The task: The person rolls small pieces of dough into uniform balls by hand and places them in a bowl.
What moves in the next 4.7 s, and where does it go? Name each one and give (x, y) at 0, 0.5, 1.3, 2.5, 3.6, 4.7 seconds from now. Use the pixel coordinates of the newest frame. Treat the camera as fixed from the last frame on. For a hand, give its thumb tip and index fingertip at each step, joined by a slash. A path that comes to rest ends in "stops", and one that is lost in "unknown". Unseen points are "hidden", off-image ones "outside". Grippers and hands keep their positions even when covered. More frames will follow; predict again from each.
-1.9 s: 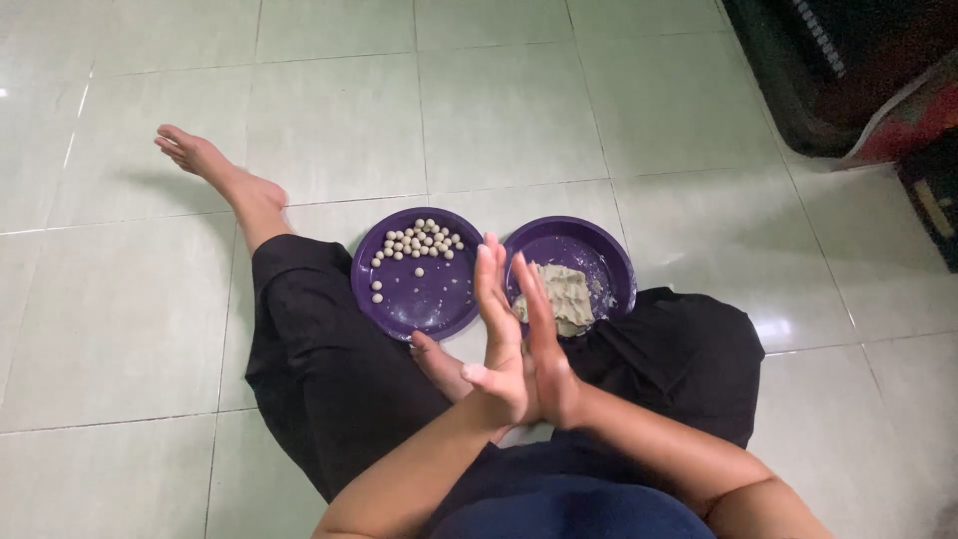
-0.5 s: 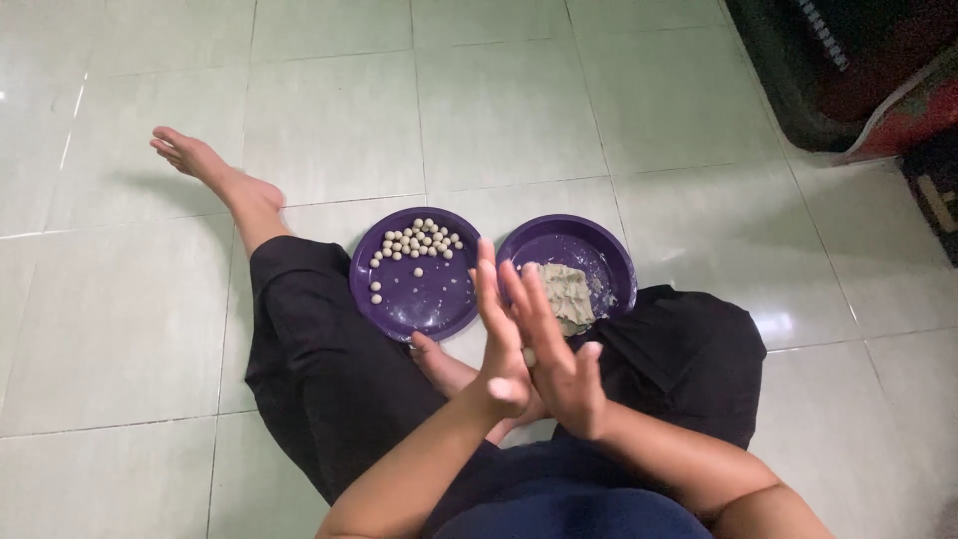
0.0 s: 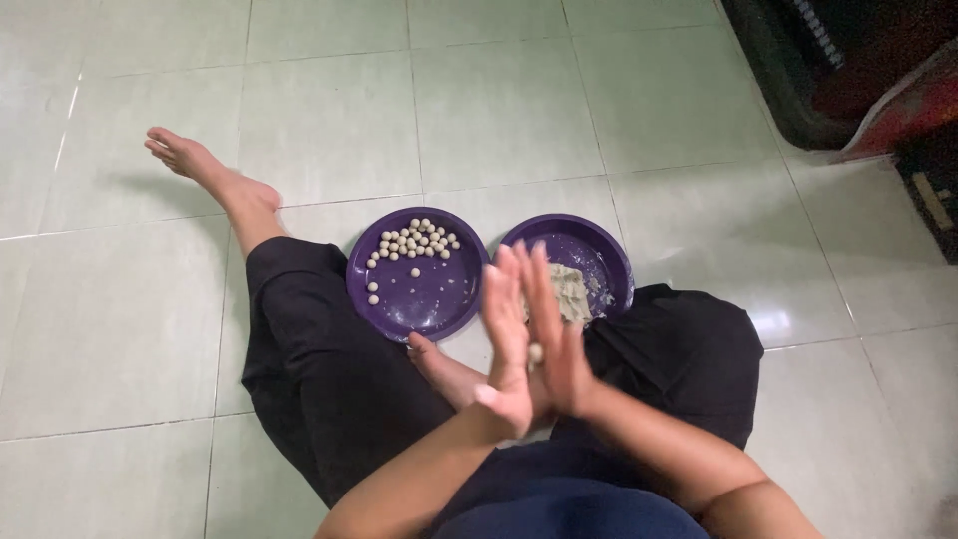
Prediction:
small beige dough ball: (534, 353) (554, 352) (535, 367) (526, 358) (538, 365) hidden
left hand: (480, 392)/(489, 264) (517, 422)/(531, 287) (510, 407)/(520, 259) (498, 389)/(516, 268) (465, 382)/(512, 268) (383, 250)/(406, 237)
right hand: (581, 315)/(530, 235) (601, 293)/(558, 220) (510, 362)/(540, 256) (539, 342)/(529, 257) (584, 312)/(566, 255) (457, 226)/(452, 234)

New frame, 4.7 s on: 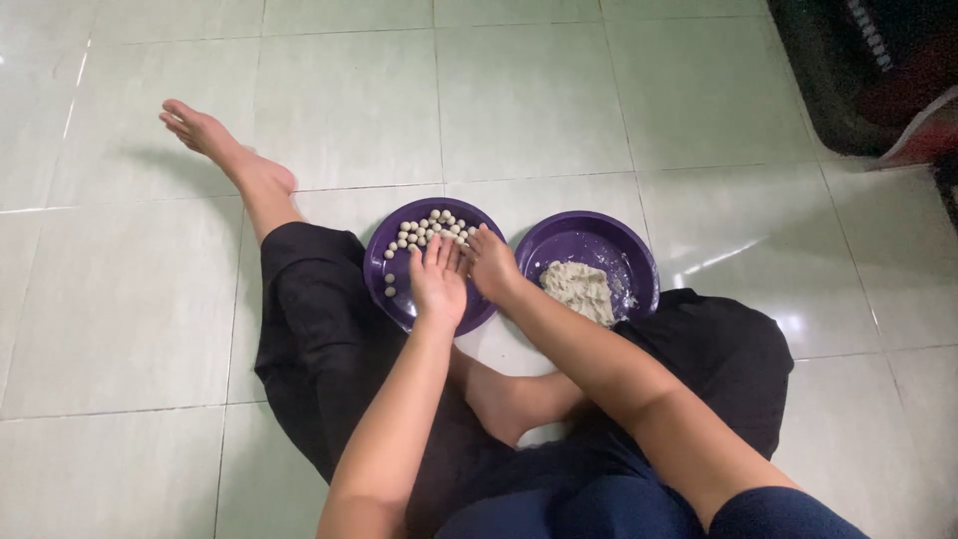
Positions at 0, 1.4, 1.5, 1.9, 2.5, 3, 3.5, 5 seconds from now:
small beige dough piece: hidden (604, 266) (603, 267) (609, 274) (595, 286) (563, 308) (559, 324) hidden
left hand: (411, 244)/(434, 232) (603, 280)/(605, 273) (605, 280)/(607, 274) (602, 279)/(603, 277) (608, 296)/(589, 277) (563, 317)/(556, 305) (567, 329)/(551, 311) (477, 338)/(488, 271)
right hand: (486, 223)/(478, 229) (612, 284)/(613, 277) (610, 285)/(611, 278) (611, 286)/(613, 279) (607, 291)/(597, 286) (563, 320)/(572, 281) (560, 341)/(560, 325) (582, 362)/(528, 282)

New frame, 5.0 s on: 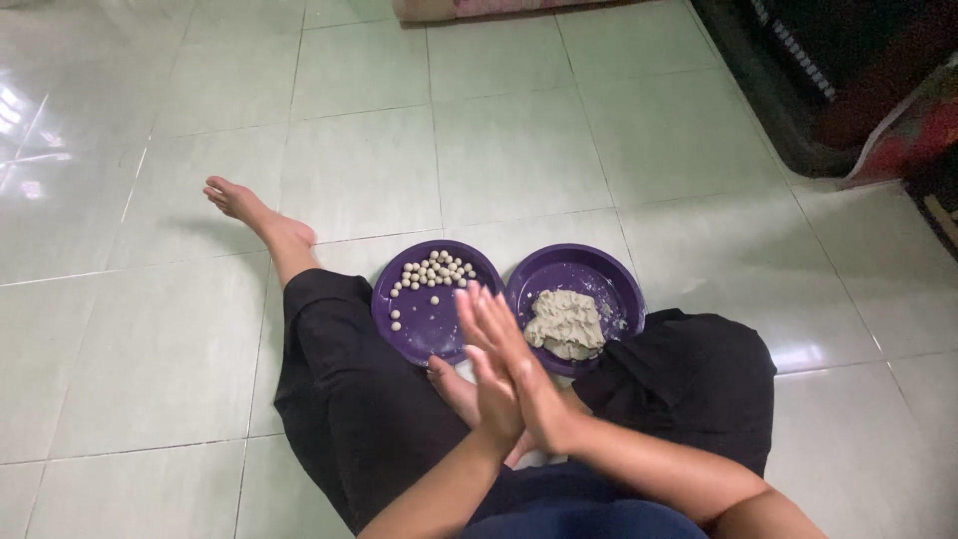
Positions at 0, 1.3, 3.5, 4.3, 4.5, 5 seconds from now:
left hand: (444, 349)/(455, 292) (482, 366)/(508, 292) (429, 349)/(512, 263) (431, 355)/(501, 279) (428, 353)/(500, 280) (430, 348)/(490, 279)
right hand: (524, 355)/(480, 293) (553, 360)/(509, 288) (575, 343)/(529, 253) (555, 369)/(522, 265) (565, 345)/(524, 261) (560, 374)/(510, 273)

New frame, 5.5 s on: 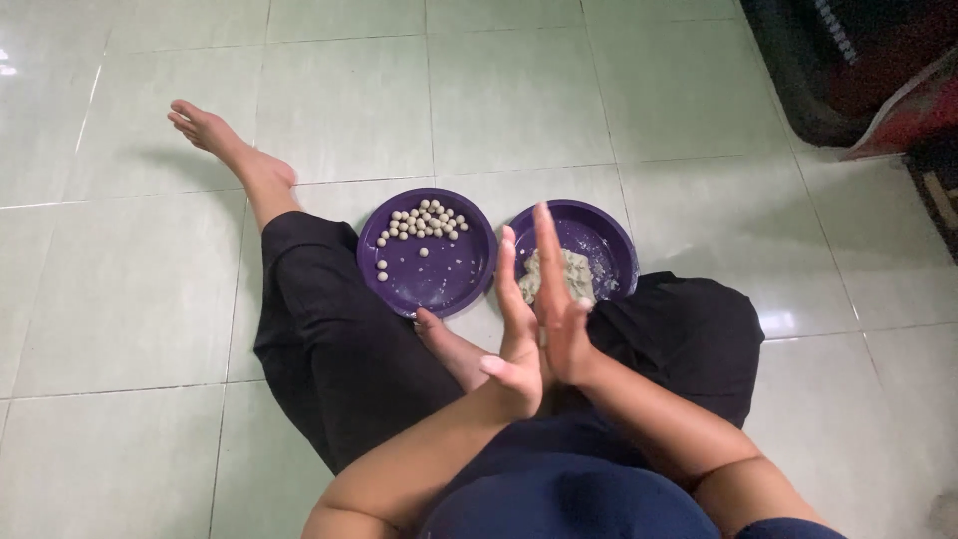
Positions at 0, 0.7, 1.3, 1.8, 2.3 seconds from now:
left hand: (445, 302)/(510, 240) (437, 308)/(513, 237) (425, 299)/(520, 225) (450, 297)/(507, 245) (486, 333)/(515, 273)
right hand: (581, 319)/(534, 219) (569, 326)/(539, 219) (579, 305)/(541, 205) (518, 355)/(504, 258) (555, 315)/(529, 235)

